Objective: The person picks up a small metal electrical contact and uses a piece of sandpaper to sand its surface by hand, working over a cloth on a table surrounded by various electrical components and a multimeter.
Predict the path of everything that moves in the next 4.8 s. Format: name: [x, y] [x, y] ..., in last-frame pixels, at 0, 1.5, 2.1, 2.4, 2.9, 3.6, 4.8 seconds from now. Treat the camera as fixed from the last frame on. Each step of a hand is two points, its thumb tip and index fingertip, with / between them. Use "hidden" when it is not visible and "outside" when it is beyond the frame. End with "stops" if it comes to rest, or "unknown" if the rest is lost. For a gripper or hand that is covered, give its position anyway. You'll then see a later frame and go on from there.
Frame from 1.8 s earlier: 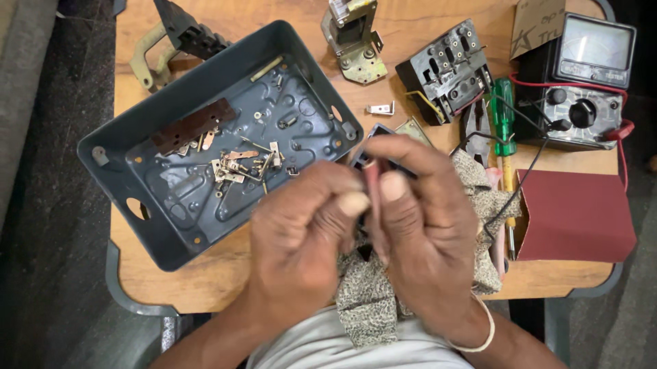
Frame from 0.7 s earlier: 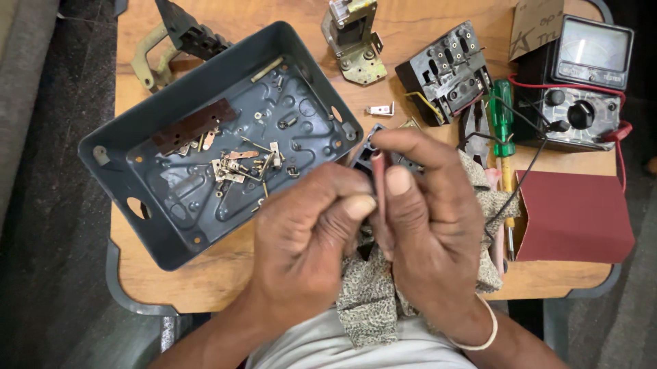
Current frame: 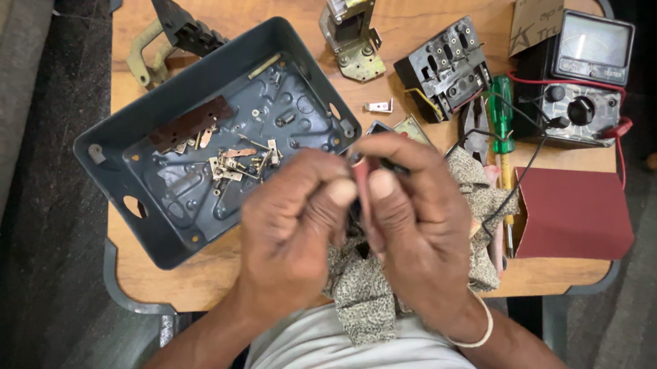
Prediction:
folded red sandpaper piece: [364, 199] [375, 230] [373, 208] [375, 203] [369, 209] [369, 205] [355, 214]
small bent metal contact: [348, 164] [351, 194] [355, 193] [358, 193] [350, 185] hidden [340, 172]
left hand: [346, 185]/[357, 193] [336, 189]/[348, 195] [341, 192]/[353, 195] [340, 197]/[355, 195] [335, 184]/[351, 185] [343, 192]/[357, 195] [324, 176]/[340, 174]
right hand: [385, 180]/[372, 146] [386, 208]/[381, 169] [378, 188]/[381, 152] [380, 187]/[382, 149] [376, 187]/[379, 150] [374, 190]/[376, 154] [365, 192]/[362, 159]

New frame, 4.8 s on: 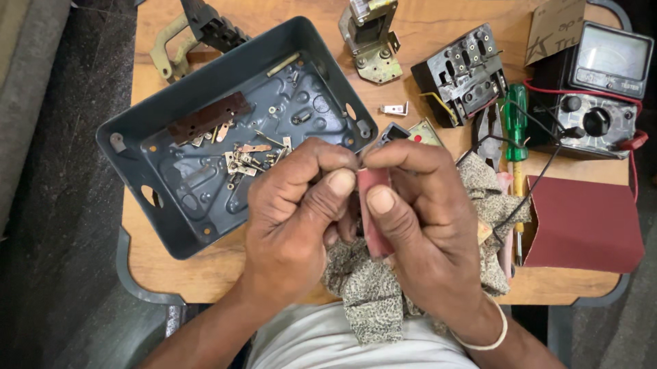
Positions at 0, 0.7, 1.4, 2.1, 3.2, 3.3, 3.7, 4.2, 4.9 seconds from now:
folded red sandpaper piece: [373, 213] [385, 202] [380, 212] [386, 204] [386, 205] [378, 222] [436, 202] [402, 213] [411, 198]
small bent metal contact: [358, 171] [370, 197] [358, 179] [371, 197] [373, 199] [376, 200] [386, 205] [380, 203] [390, 208]
left hand: [343, 174]/[358, 173] [355, 193]/[368, 197] [341, 177]/[354, 180] [361, 193]/[371, 200] [357, 194]/[371, 198] [347, 183]/[360, 188] [357, 199]/[374, 203] [356, 194]/[373, 205] [369, 202]/[382, 211]
right hand: [384, 191]/[381, 159] [389, 186]/[386, 152] [392, 188]/[390, 153] [393, 187]/[389, 151] [395, 191]/[390, 155] [389, 193]/[384, 162] [470, 183]/[454, 152] [411, 195]/[410, 164] [415, 192]/[418, 153]

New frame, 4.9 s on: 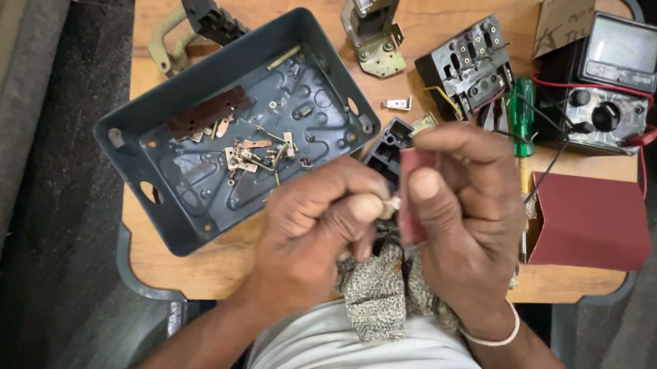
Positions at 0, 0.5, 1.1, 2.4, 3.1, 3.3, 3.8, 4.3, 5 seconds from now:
folded red sandpaper piece: [413, 196] [435, 192] [407, 185] [378, 209] [389, 197] [378, 207] [382, 206] [379, 209] [479, 181]
small bent metal contact: [391, 206] [388, 188] [389, 193] hidden hidden hidden [361, 184] [360, 182] [366, 172]
left hand: [369, 199]/[384, 209] [366, 186]/[378, 194] [373, 197]/[377, 195] [353, 187]/[359, 192] [369, 197]/[370, 198] [354, 184]/[359, 189] [351, 181]/[359, 187] [347, 182]/[358, 186] [350, 180]/[353, 181]
right hand: [416, 189]/[420, 149] [443, 181]/[453, 143] [411, 178]/[419, 152] [385, 187]/[387, 151] [389, 182]/[390, 146] [385, 186]/[383, 152] [390, 179]/[384, 145] [388, 185]/[382, 148] [505, 170]/[503, 137]

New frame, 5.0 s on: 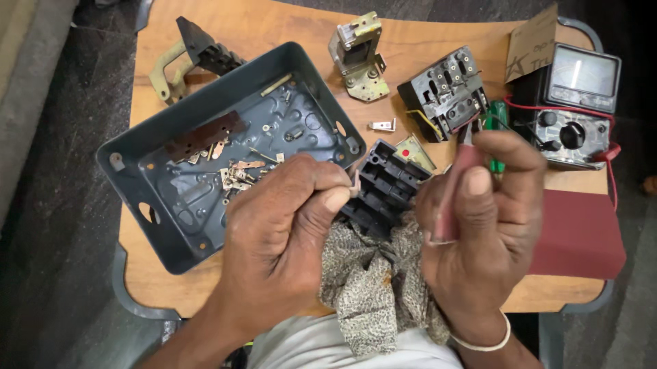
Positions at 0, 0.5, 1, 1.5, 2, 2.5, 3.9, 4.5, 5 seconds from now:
folded red sandpaper piece: [455, 193] [512, 210] [521, 212] [485, 208] [372, 232] stops
small bent metal contact: [355, 186] [369, 156] [379, 135] [386, 120] stops
brown insulating plate: [204, 136] [204, 136] [204, 136] [204, 136] [204, 136] [204, 136] hidden [223, 127] [214, 136]
left hand: [339, 192]/[342, 193] [409, 120]/[410, 96] [391, 117]/[395, 107] [293, 113]/[293, 86] [206, 144]/[215, 134] [222, 166]/[228, 158] [264, 179]/[289, 146] [274, 193]/[281, 171] [256, 183]/[280, 161]
right hand: [477, 182]/[475, 153] [548, 197]/[539, 174] [552, 197]/[546, 172] [508, 194]/[512, 168] [365, 231]/[370, 187] [361, 229]/[369, 190] stops

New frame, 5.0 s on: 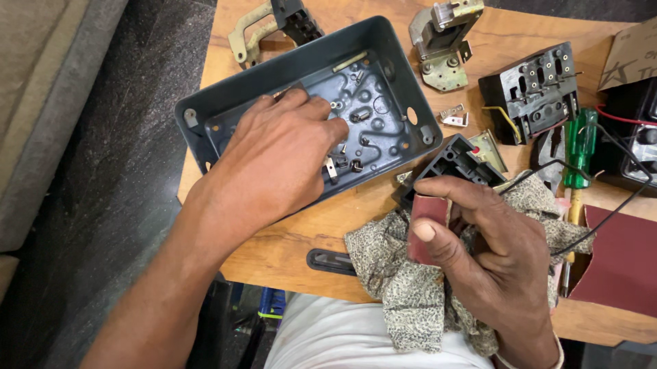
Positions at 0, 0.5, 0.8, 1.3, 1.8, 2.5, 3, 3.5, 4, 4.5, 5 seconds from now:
folded red sandpaper piece: [428, 229] [427, 228] [427, 228] [429, 228] [428, 228] [441, 216] [458, 209] [465, 217] [470, 226] [443, 226] [438, 229]
small metal contact strip: hidden hidden hidden hidden hidden [398, 195] [418, 202] [437, 209] [430, 192] [426, 186] [430, 185]
left hand: [307, 159]/[334, 141] [321, 171]/[332, 153] [317, 155]/[323, 125] [323, 162]/[330, 140] [311, 162]/[331, 137] [389, 202]/[399, 183] [437, 222]/[441, 208] [449, 221]/[440, 211] [414, 186]/[414, 194] [423, 195]/[422, 194] [411, 191]/[416, 192]
right hand: [417, 223]/[427, 185] [416, 223]/[427, 184] [416, 222]/[428, 184] [418, 221]/[429, 183] [417, 224]/[428, 185] [449, 209]/[447, 198] [443, 216]/[452, 190] [453, 220]/[457, 200] [481, 214]/[492, 166] [452, 203]/[459, 170] [446, 205]/[449, 172]

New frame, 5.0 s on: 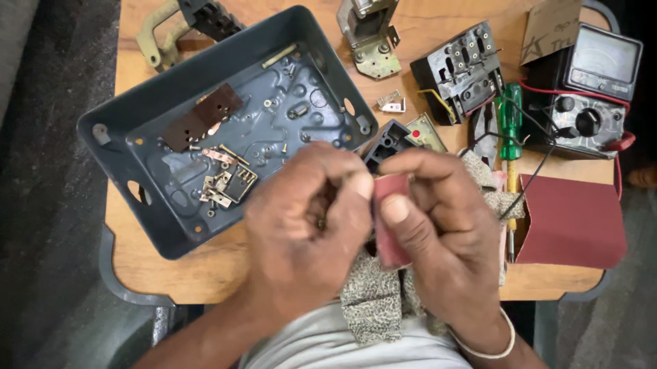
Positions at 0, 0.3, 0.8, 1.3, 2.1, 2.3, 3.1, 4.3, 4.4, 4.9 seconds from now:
folded red sandpaper piece: [391, 219] [399, 221] [396, 205] [404, 204] [404, 206] [409, 198] [407, 202] [393, 209] [407, 199] [400, 202]
left hand: [360, 185]/[365, 184] [364, 184]/[364, 184] [374, 196]/[374, 196] [380, 203]/[378, 203] [383, 196]/[377, 195] [384, 201]/[377, 203] [387, 207]/[381, 206] [372, 185]/[367, 193] [387, 203]/[383, 202] [376, 195]/[371, 201]
right hand: [396, 195]/[396, 159] [404, 199]/[403, 164] [402, 184]/[419, 159] [407, 181]/[418, 159] [411, 178]/[419, 155] [412, 173]/[419, 153] [414, 177]/[424, 155] [403, 180]/[412, 157] [409, 172]/[419, 151] [408, 174]/[416, 151]

